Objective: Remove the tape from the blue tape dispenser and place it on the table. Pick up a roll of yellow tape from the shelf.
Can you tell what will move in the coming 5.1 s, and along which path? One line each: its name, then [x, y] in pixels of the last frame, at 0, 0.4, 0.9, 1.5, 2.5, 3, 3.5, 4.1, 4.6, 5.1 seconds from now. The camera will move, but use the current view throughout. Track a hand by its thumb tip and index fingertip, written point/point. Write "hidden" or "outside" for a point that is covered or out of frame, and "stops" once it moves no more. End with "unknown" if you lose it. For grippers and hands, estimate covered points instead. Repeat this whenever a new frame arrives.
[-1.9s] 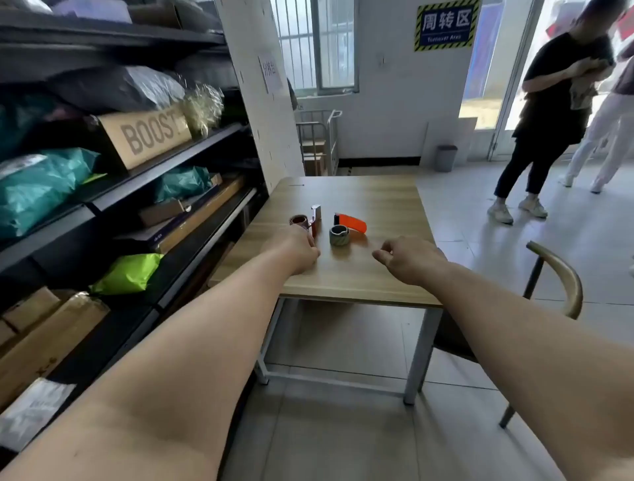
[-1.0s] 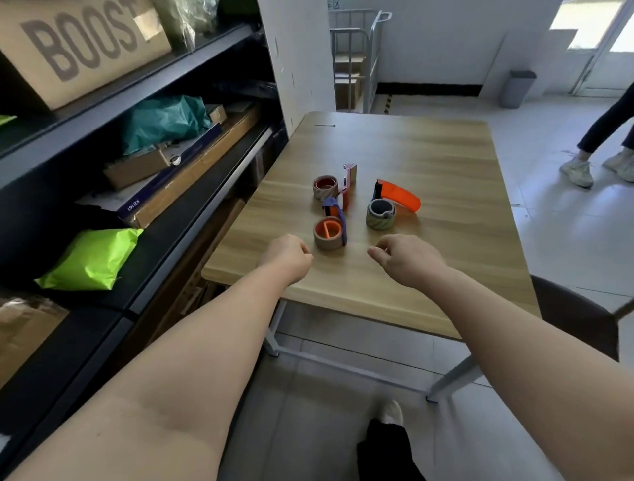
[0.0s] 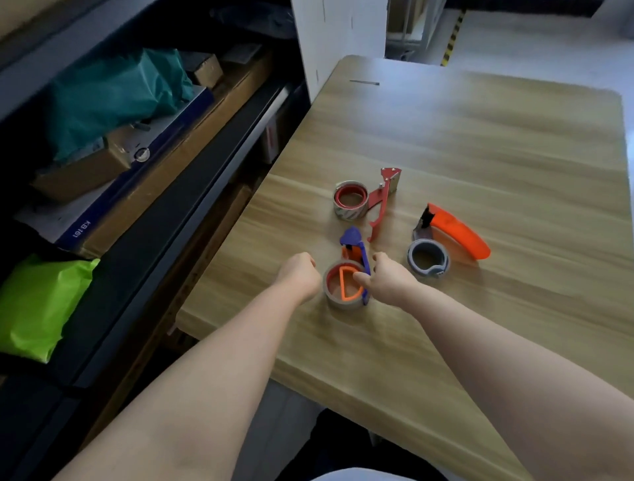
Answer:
blue and orange tape dispenser: [355, 264] [358, 264] [375, 233] [477, 279] [607, 326] outside [626, 339] [487, 292] outside hidden
thin brown tape roll with red core: [346, 284] [346, 284] [360, 257] [450, 301] [477, 278] [525, 305] [529, 295] stops
left hand: [308, 269]/[311, 260] [316, 269]/[316, 261] [365, 244]/[350, 235] [473, 321]/[449, 268] [514, 314]/[459, 257] [529, 333]/[511, 281] [518, 275]/[536, 280] [389, 289]/[410, 291] outside unknown
right hand: [353, 271]/[374, 258] [360, 283]/[365, 280] [374, 257]/[377, 249] [468, 303]/[459, 299] [585, 328]/[609, 340] outside [607, 366]/[618, 351] [488, 314]/[480, 307] outside unknown

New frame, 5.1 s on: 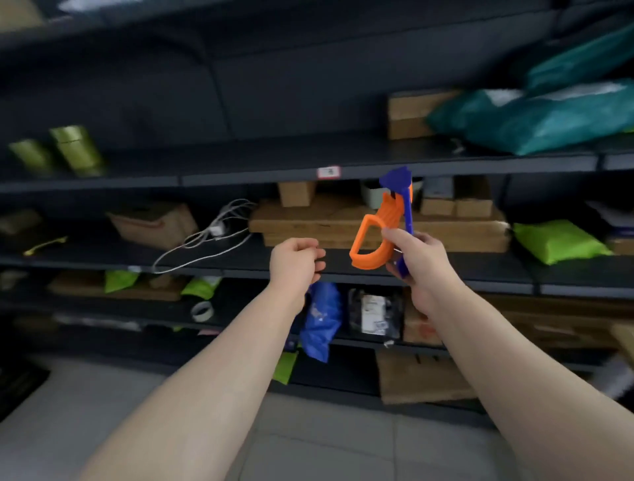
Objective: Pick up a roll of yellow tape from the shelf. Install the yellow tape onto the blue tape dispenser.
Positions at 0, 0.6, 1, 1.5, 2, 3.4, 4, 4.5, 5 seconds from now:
blue and orange tape dispenser: [390, 220] [199, 170] [147, 145] [101, 131] [97, 124] [160, 257] [256, 383] [379, 331] [481, 389]
yellow tape roll: [71, 137] [71, 137] [71, 137] [71, 137] [70, 130] [157, 242] [274, 342] [378, 331] [471, 379]
left hand: [311, 249]/[318, 241] [148, 217]/[150, 209] [99, 180]/[97, 173] [56, 153]/[49, 146] [69, 132]/[57, 119] [135, 259]/[127, 242] [252, 293]/[267, 318] [368, 288]/[382, 308] [478, 323]/[490, 358]
right hand: [381, 229]/[393, 231] [193, 179]/[208, 177] [141, 153]/[155, 154] [92, 138]/[110, 137] [90, 132]/[106, 129] [142, 248]/[182, 259] [221, 366]/[287, 376] [345, 322]/[398, 345] [451, 375]/[474, 376]

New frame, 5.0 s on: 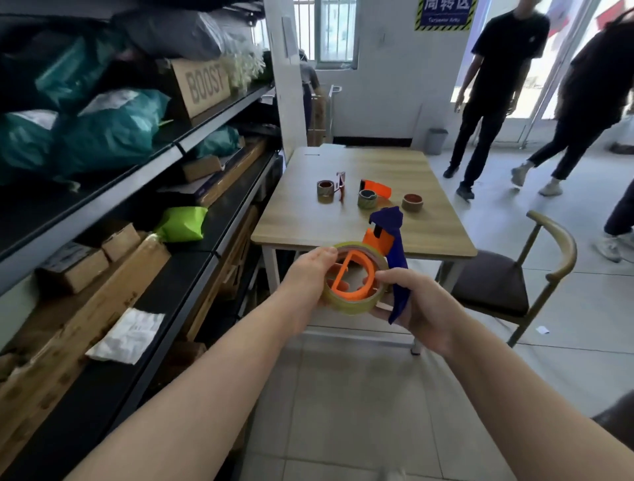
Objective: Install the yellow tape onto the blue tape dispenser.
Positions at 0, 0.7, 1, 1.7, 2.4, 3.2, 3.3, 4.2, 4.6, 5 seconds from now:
blue and orange tape dispenser: [380, 260] [421, 204] [410, 200] [379, 170] [387, 152] [392, 149] [395, 148] [384, 152] stops
yellow tape roll: [354, 277] [398, 219] [388, 200] [363, 182] [377, 168] [386, 157] [385, 152] [376, 169] stops
left hand: [332, 247]/[349, 256] [397, 189]/[396, 205] [376, 172]/[380, 184] [352, 182]/[352, 158] [372, 152]/[373, 148] [384, 135]/[382, 136] [389, 143]/[384, 135] [378, 150]/[384, 147] [383, 154]/[377, 150] [384, 149]/[367, 149]
right hand: [372, 274]/[363, 267] [413, 202]/[401, 208] [402, 194]/[396, 198] [371, 181]/[366, 170] [382, 161]/[370, 160] [388, 157]/[373, 154] [390, 154]/[378, 148] [378, 166]/[374, 158] [381, 166]/[373, 157] [375, 163]/[376, 154]

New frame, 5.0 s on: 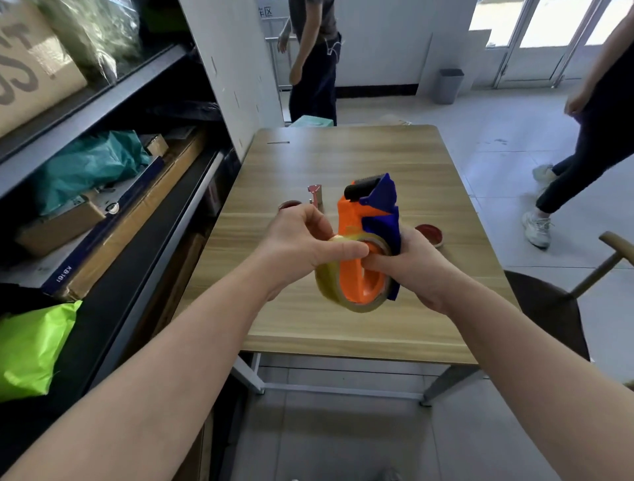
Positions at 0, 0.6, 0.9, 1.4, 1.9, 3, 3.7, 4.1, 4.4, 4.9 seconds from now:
blue and orange tape dispenser: [369, 230] [365, 225] [372, 222] [360, 245] [356, 247] [366, 244] [366, 243] [365, 267] [359, 271] [381, 227]
yellow tape roll: [354, 272] [358, 280] [359, 262] [358, 299] [367, 309] [385, 310] [393, 306] [390, 329] [388, 344] [361, 270]
left hand: [370, 255]/[333, 235] [346, 232]/[347, 234] [329, 208]/[324, 213] [328, 193]/[326, 196] [327, 186]/[327, 192] [348, 179]/[346, 187] [333, 172]/[330, 183] [311, 149]/[307, 160] [346, 203]/[340, 208] [314, 191]/[307, 203]
right hand: [353, 260]/[356, 228] [357, 259]/[346, 233] [355, 253]/[348, 235] [347, 282]/[342, 256] [346, 288]/[330, 267] [402, 257]/[342, 265] [406, 269]/[353, 268] [390, 299]/[347, 281] [381, 306]/[344, 291] [361, 238]/[353, 228]

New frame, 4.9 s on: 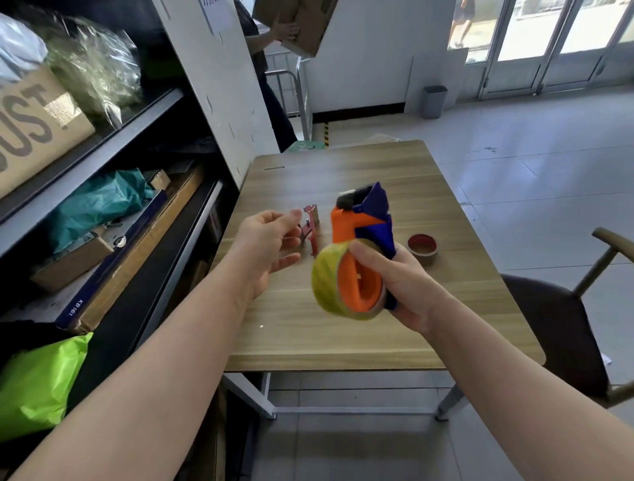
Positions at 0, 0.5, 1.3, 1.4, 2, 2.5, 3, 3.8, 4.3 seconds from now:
blue and orange tape dispenser: [365, 238] [336, 235] [328, 244] [329, 244] [336, 261] [322, 272] [340, 269] [349, 246] [341, 244]
yellow tape roll: [350, 280] [320, 267] hidden hidden hidden hidden hidden hidden hidden
left hand: [303, 210]/[297, 222] [318, 250]/[323, 228] [283, 205]/[273, 188] [326, 211]/[302, 190] [284, 165]/[284, 167] [250, 170]/[258, 173] [316, 199]/[317, 202] [325, 219]/[327, 199] [335, 228]/[323, 219]
right hand: [345, 249]/[341, 242] [337, 230]/[338, 210] [323, 258]/[340, 208] [322, 259]/[345, 207] [331, 292]/[341, 223] [321, 300]/[320, 241] [325, 283]/[326, 248] [350, 234]/[342, 221] [340, 234]/[342, 212]

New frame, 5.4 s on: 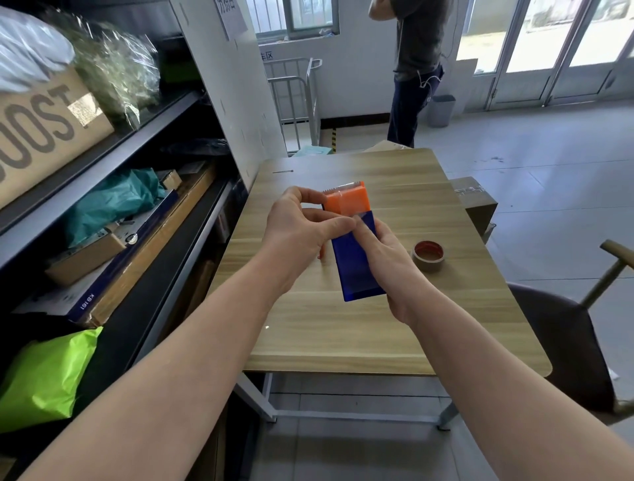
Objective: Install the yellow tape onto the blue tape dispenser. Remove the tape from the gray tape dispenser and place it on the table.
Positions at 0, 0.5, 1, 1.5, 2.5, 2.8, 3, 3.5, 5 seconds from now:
blue and orange tape dispenser: [355, 241] [352, 247] [352, 256] [386, 278] [400, 251] [388, 251] [409, 260] [461, 282] [464, 280]
thin brown tape roll with red core: [428, 255] [428, 255] [428, 255] [428, 255] [428, 255] [428, 255] [428, 255] [428, 255] [415, 266]
yellow tape roll: hidden hidden hidden hidden [382, 270] [373, 269] [391, 274] [440, 287] [453, 294]
left hand: [355, 220]/[327, 197] [352, 232]/[318, 205] [350, 236]/[325, 231] [342, 250]/[337, 246] [370, 256]/[371, 260] [362, 260]/[362, 262] [378, 262]/[377, 263] [415, 270]/[412, 273] [413, 268]/[406, 265]
right hand: [355, 214]/[355, 214] [355, 229]/[357, 219] [342, 263]/[340, 244] [387, 306]/[402, 250] [414, 237]/[381, 251] [387, 248]/[376, 249] [404, 258]/[398, 260] [460, 278]/[456, 286] [464, 289]/[471, 293]

